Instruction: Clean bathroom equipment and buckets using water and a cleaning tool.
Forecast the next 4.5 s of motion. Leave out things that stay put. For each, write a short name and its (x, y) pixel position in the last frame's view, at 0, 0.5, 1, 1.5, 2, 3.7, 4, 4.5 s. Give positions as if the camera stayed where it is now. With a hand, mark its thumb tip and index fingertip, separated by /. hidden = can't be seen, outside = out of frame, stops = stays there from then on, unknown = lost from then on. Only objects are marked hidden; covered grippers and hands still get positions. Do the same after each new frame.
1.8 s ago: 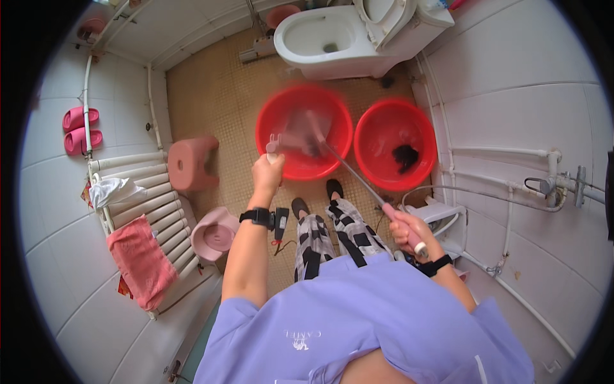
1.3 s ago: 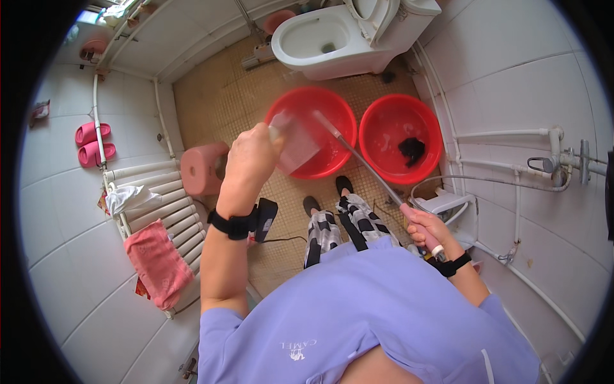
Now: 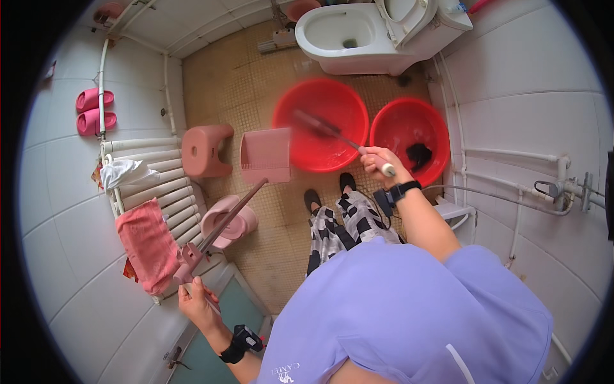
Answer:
pink long-handled dustpan: (266, 156) (243, 178) (231, 189) (229, 183) (217, 185) (210, 184) (211, 171) (214, 160)
pink broom with metal handle: (347, 142) (364, 162) (362, 152) (331, 143) (308, 139) (208, 72) (206, 51) (215, 43)
left hand: (194, 276)/(195, 282) (194, 271)/(197, 275) (188, 268)/(193, 273) (189, 236)/(192, 241) (187, 230)/(190, 234) (204, 223)/(208, 226) (201, 217)/(204, 221) (203, 215)/(206, 218)
right hand: (367, 148)/(366, 151) (424, 211)/(410, 200) (423, 205)/(411, 193) (385, 204)/(377, 189) (353, 194)/(350, 181) (253, 91)/(253, 84) (243, 56)/(243, 56) (247, 33)/(248, 39)

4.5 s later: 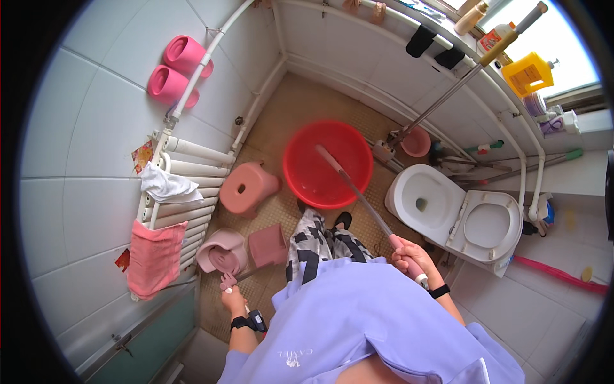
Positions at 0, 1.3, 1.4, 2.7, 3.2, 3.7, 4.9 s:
pink long-handled dustpan: (268, 245) (260, 218) (259, 218) (261, 216) (267, 204) (273, 208) (266, 248)
pink broom with metal handle: (366, 202) (352, 152) (351, 152) (322, 126) (307, 115) (313, 127) (336, 179)
red plastic basin: (327, 163) (327, 163) (327, 163) (295, 105) stops
left hand: (235, 286)/(234, 286) (227, 281)/(227, 280) (228, 280)/(227, 279) (247, 278)/(242, 275) (234, 264)/(231, 263) (237, 267)/(234, 266) (245, 292)/(246, 295)
right hand: (398, 250)/(390, 236) (382, 196)/(377, 185) (381, 195)/(377, 183) (328, 146)/(327, 142) (310, 128)/(311, 130) (322, 133)/(323, 138) (363, 209)/(360, 206)

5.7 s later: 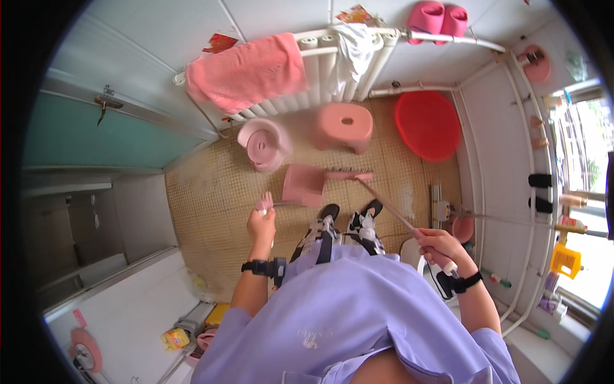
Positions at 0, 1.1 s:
pink long-handled dustpan: (304, 185) (270, 185)
pink broom with metal handle: (388, 205) (303, 135)
left hand: (272, 210)/(267, 213) (228, 216)/(227, 220)
right hand: (420, 239)/(415, 236) (335, 87)/(340, 83)

